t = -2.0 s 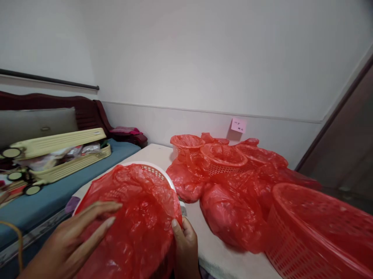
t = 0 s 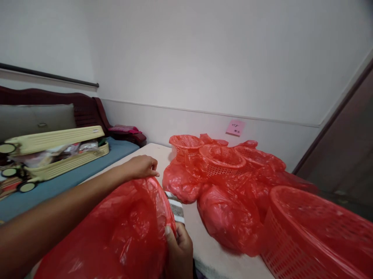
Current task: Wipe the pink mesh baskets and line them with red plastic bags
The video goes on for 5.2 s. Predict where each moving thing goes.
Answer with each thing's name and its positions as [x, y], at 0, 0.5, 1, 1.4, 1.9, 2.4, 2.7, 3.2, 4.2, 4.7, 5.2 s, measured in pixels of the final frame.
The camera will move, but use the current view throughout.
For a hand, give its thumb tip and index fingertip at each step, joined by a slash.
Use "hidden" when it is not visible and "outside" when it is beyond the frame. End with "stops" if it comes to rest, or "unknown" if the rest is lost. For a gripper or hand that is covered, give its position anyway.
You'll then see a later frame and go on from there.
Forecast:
pale pink mesh basket: [114, 232] [113, 230] [113, 232] [117, 232] [117, 232] [130, 225] [133, 223] [133, 222] [134, 216] [135, 213] [134, 204]
red plastic bag: [117, 232] [116, 228] [115, 229] [122, 226] [123, 228] [137, 219] [141, 217] [139, 218] [131, 214] [131, 212] [130, 204]
left hand: [158, 174]/[152, 173] [131, 156]/[125, 164] [108, 192]/[100, 195] [102, 180]/[98, 180] [93, 194]/[97, 185] [87, 200]/[84, 197] [77, 196]/[78, 199] [101, 204]/[96, 203] [82, 218]/[85, 210] [93, 231]/[90, 216] [83, 232]/[82, 227]
right hand: [170, 226]/[166, 236] [176, 221]/[171, 233] [176, 222]/[171, 234] [177, 222]/[172, 233] [178, 220]/[173, 232] [181, 215]/[178, 224] [181, 215]/[176, 219] [179, 216]/[173, 219] [180, 213]/[173, 216] [179, 211]/[171, 210] [173, 207]/[169, 202]

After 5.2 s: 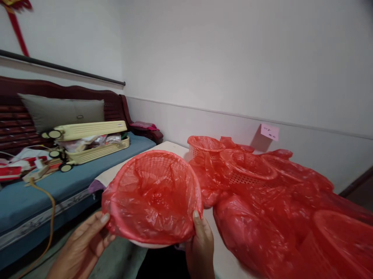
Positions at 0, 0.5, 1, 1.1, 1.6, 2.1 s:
pale pink mesh basket: [155, 199] [156, 194] [154, 191] [153, 190] [147, 187] [146, 186]
red plastic bag: [153, 199] [156, 194] [154, 192] [153, 191] [147, 188] [146, 187]
left hand: [112, 217]/[111, 212] [125, 215]/[125, 214] [126, 210]/[131, 200] [127, 209]/[131, 199] [132, 208]/[134, 204] [134, 207]/[135, 202]
right hand: [195, 210]/[189, 204] [192, 204]/[189, 199] [194, 200]/[190, 195] [197, 202]/[189, 199] [179, 203]/[176, 207] [175, 197]/[174, 205]

